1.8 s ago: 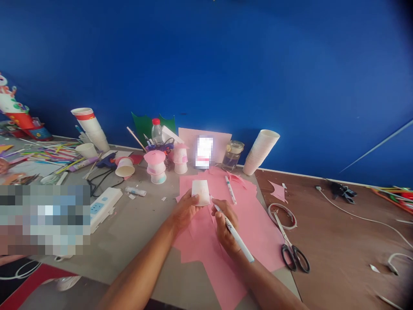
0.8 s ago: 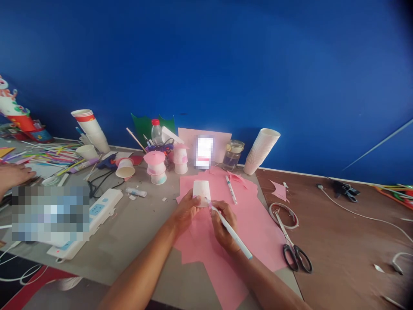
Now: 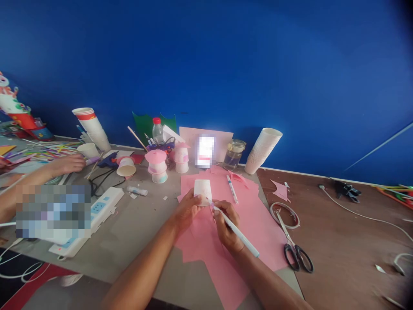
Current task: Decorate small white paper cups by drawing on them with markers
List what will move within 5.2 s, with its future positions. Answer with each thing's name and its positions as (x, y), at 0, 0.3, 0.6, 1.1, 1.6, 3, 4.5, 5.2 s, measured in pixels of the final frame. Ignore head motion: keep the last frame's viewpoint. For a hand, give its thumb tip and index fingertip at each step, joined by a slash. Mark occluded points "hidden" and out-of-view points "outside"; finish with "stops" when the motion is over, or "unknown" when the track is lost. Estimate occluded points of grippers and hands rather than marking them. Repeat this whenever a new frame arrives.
white marker with pink tip: (236, 230) (238, 228) (238, 227) (240, 226) (242, 227) (222, 217) (238, 229) (234, 227)
right hand: (217, 210)/(214, 207) (220, 208)/(217, 206) (220, 208)/(217, 205) (221, 208)/(218, 207) (223, 206)/(220, 206) (219, 203)/(221, 190) (224, 209)/(219, 202) (220, 208)/(217, 202)

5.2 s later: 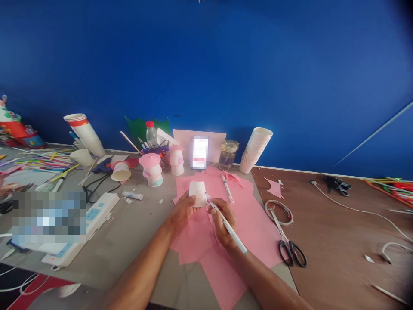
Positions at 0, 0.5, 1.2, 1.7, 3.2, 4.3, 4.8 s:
small white paper cup: (197, 194) (193, 190) (195, 190) (189, 188) (203, 194) stops
white marker with pink tip: (228, 226) (223, 217) (211, 214) (208, 210) (216, 199) (217, 196) (228, 196)
left hand: (197, 194)/(202, 190) (191, 190)/(195, 186) (191, 190)/(196, 187) (192, 193)/(188, 184) (212, 211)/(215, 214) (211, 209)/(214, 217) (217, 211)/(219, 223)
right hand: (214, 209)/(211, 203) (213, 201)/(211, 193) (215, 207)/(207, 195) (216, 205)/(211, 191) (218, 207)/(209, 196) (214, 209)/(211, 199) (218, 207)/(209, 210)

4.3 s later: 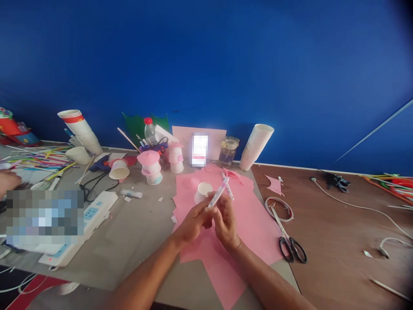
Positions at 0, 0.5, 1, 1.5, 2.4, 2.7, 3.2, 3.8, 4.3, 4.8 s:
white marker with pink tip: (218, 194) (229, 194) (234, 191) (201, 197) (194, 201) (193, 199) (195, 197) (193, 200) (196, 200) (217, 186)
left hand: (212, 206)/(215, 214) (218, 209)/(220, 221) (205, 205)/(211, 199) (192, 192)/(193, 189) (182, 189)/(179, 180) (184, 187)/(182, 181) (191, 192)/(189, 183) (193, 198)/(187, 187) (190, 196)/(184, 183) (195, 199)/(200, 199)
right hand: (215, 207)/(212, 197) (219, 204)/(209, 208) (227, 196)/(217, 198) (205, 208)/(200, 196) (202, 208)/(194, 205) (202, 207)/(195, 204) (204, 206)/(196, 204) (202, 209)/(194, 204) (205, 208)/(198, 207) (220, 195)/(220, 188)

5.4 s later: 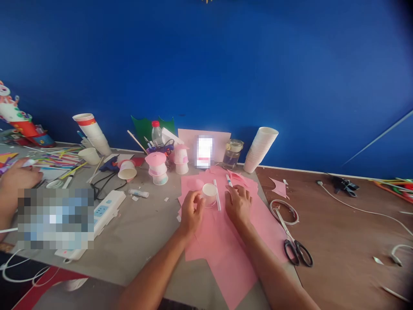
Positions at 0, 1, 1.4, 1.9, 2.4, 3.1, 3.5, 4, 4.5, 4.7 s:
white marker with blue tip: (230, 181) (229, 183) (233, 180) (201, 200) (211, 218) (214, 223) (211, 220) (206, 209) (212, 223) (212, 224)
left hand: (202, 198)/(202, 195) (206, 200)/(207, 200) (202, 195)/(196, 186) (193, 189)/(196, 197) (207, 198)/(207, 206) (206, 200)/(209, 205) (207, 198)/(206, 205) (206, 198)/(205, 205) (205, 200)/(208, 207) (205, 202)/(209, 208)
right hand: (229, 193)/(226, 188) (231, 196)/(228, 188) (238, 192)/(232, 188) (208, 207)/(205, 211) (204, 204)/(205, 217) (209, 205)/(204, 215) (205, 204)/(203, 215) (204, 207)/(206, 219) (206, 204)/(202, 217) (208, 207)/(200, 219)

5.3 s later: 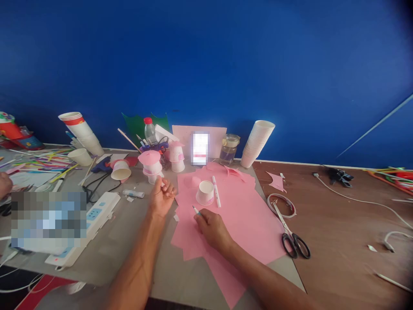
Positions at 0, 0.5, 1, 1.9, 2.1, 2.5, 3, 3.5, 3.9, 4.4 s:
small white paper cup: (205, 191) (205, 191) (203, 193) (196, 191) (196, 192) (198, 194) stops
white marker with blue tip: (201, 218) (221, 202) (221, 204) (231, 184) (223, 202) (241, 214) (226, 222) (229, 221) stops
left hand: (170, 176)/(172, 186) (185, 185)/(186, 182) (202, 201)/(198, 186) (195, 194)/(196, 186) (195, 194)/(197, 185) (197, 198)/(201, 184) (199, 199)/(200, 186) stops
right hand: (196, 213)/(203, 223) (221, 194)/(216, 192) (220, 191)/(214, 192) (229, 193)/(224, 185) (227, 194)/(215, 189) (231, 199)/(226, 194) (214, 211)/(210, 205) (214, 208)/(210, 205) (216, 207)/(213, 204) (216, 205)/(214, 204)

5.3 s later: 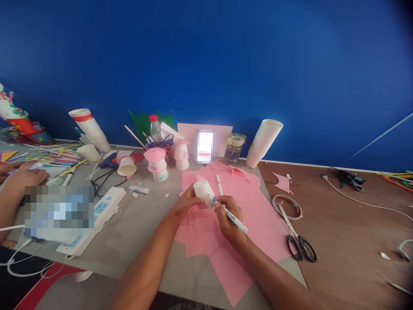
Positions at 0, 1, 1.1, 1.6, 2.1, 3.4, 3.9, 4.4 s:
white marker with blue tip: (231, 216) (235, 215) (235, 215) (233, 213) (233, 214) (238, 208) stops
right hand: (218, 204)/(216, 202) (221, 202)/(219, 202) (221, 202)/(219, 202) (219, 202)/(217, 202) (219, 203)/(217, 202) (226, 196)/(223, 193) (224, 198)/(222, 197) (222, 198)/(220, 200)

